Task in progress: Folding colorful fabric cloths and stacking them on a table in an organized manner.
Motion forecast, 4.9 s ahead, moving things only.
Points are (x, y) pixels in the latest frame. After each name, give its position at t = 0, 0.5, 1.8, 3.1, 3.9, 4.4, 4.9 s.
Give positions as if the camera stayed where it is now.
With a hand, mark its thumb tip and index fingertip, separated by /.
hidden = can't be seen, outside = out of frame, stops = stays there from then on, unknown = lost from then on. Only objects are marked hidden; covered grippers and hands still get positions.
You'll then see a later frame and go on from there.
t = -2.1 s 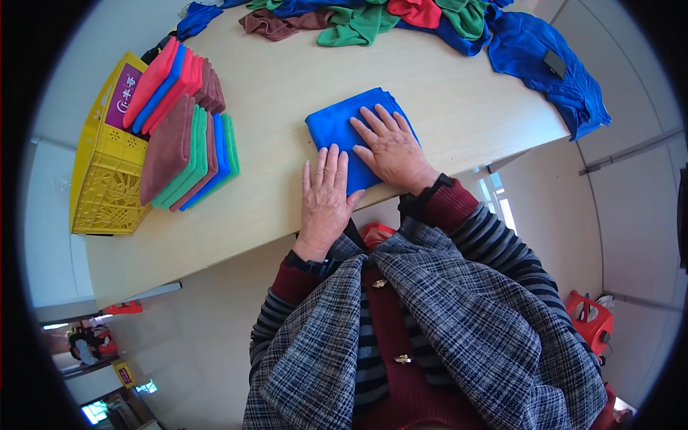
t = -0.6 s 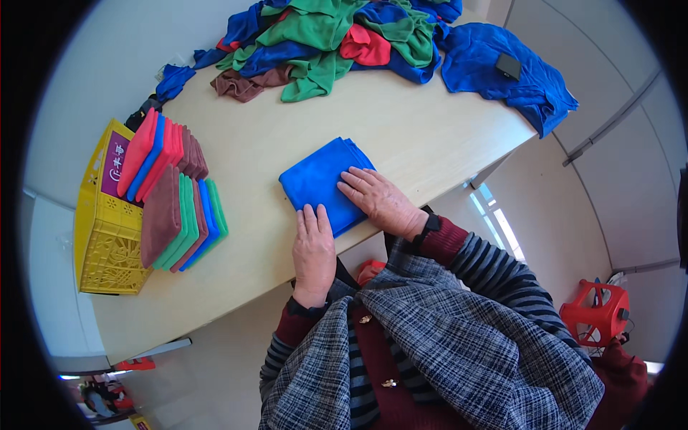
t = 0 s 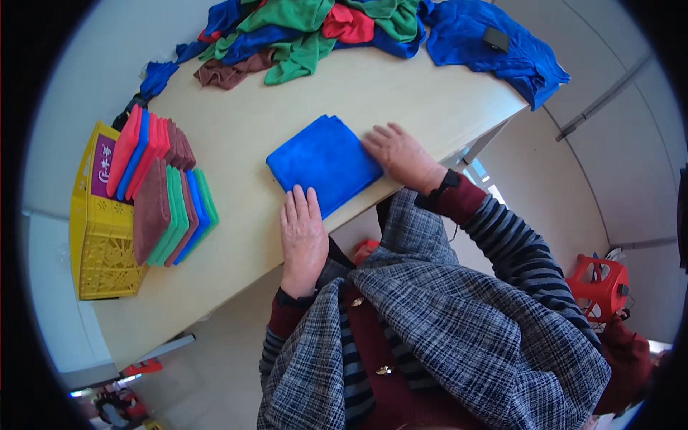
folded blue cloth: (324, 164) (325, 163) (323, 168) (304, 201) (156, 234) (143, 205) (142, 207)
left hand: (313, 219)/(307, 189) (335, 228)/(310, 196) (317, 190)/(294, 169) (298, 258)/(294, 253) (122, 254)/(128, 237) (127, 224)/(137, 216) (141, 236)/(152, 237)
right hand: (377, 160)/(359, 141) (300, 193)/(292, 166) (306, 180)/(301, 148) (315, 189)/(307, 157) (322, 203)/(310, 184) stops

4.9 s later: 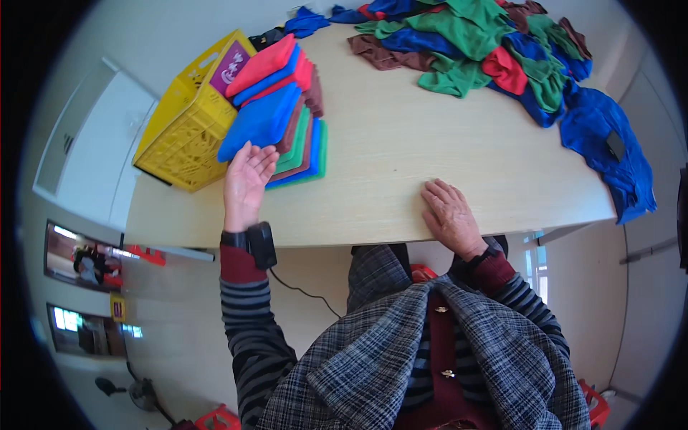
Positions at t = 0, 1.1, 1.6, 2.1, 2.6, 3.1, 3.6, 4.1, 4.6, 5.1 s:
green cloth: (541, 75) (539, 74) (533, 60) (468, 182) (448, 195) (457, 193) (467, 190) (466, 186) (460, 187) (460, 187)
left hand: (247, 146)/(257, 153) (391, 221)/(389, 222) (390, 224)/(388, 223) (381, 214)/(382, 204) (375, 209)/(372, 189) (467, 226)/(460, 217) (468, 215)/(467, 211) (462, 207)/(461, 210) (456, 214)/(454, 209) (461, 221)/(463, 216)
right hand: (427, 212)/(425, 191) (535, 105)/(540, 104) (514, 92)/(515, 90) (395, 240)/(392, 232) (503, 241)/(503, 218) (494, 234)/(497, 218) (475, 220)/(479, 205) (471, 223)/(472, 217) (475, 227)/(475, 218) (474, 224)/(471, 209)

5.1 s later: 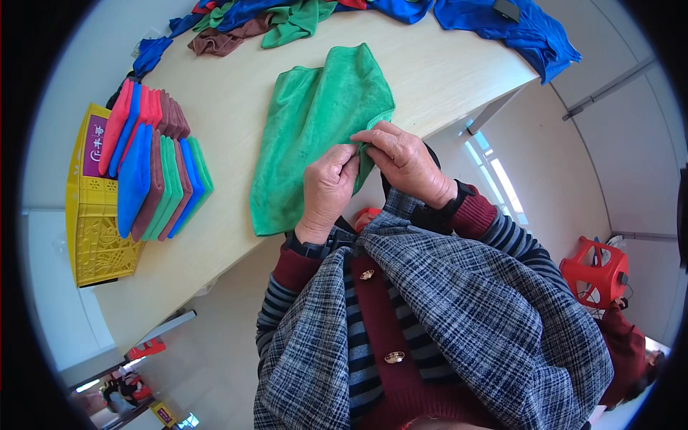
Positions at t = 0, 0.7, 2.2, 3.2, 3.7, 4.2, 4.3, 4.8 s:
green cloth: (317, 127) (311, 132) (287, 118) (233, 91) (239, 70) (365, 1) outside (330, 122)
left hand: (357, 157)/(356, 150) (279, 218)/(266, 207) (179, 178)/(181, 188) (112, 139)/(114, 139) (105, 107)/(115, 110) outside outside (234, 120)/(228, 117)
right hand: (371, 152)/(358, 139) (387, 122)/(378, 116) (401, 47)/(390, 40) outside outside unknown

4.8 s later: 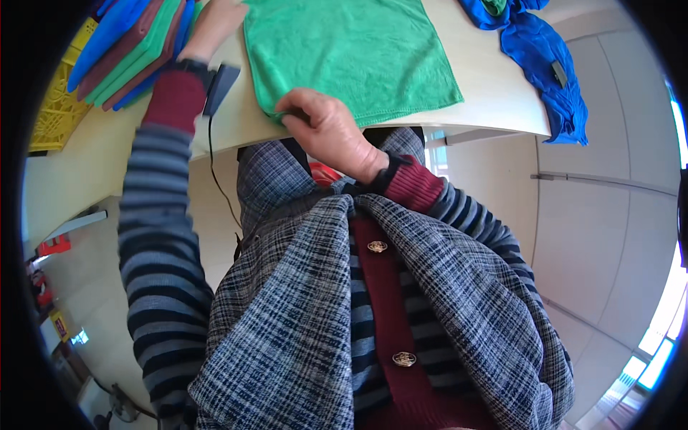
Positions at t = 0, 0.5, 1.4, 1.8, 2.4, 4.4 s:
green cloth: (349, 56) (351, 59) (354, 48) (356, 45) (352, 41) outside
left hand: (250, 8)/(244, 3) (260, 121)/(258, 107) (215, 87)/(212, 82) (217, 86)/(213, 81) (217, 90)/(214, 84) outside
right hand: (288, 118)/(283, 109) (281, 120)/(277, 107) (447, 95)/(448, 85) (444, 92)/(444, 74) (439, 89)/(436, 82) (555, 29)/(558, 22)

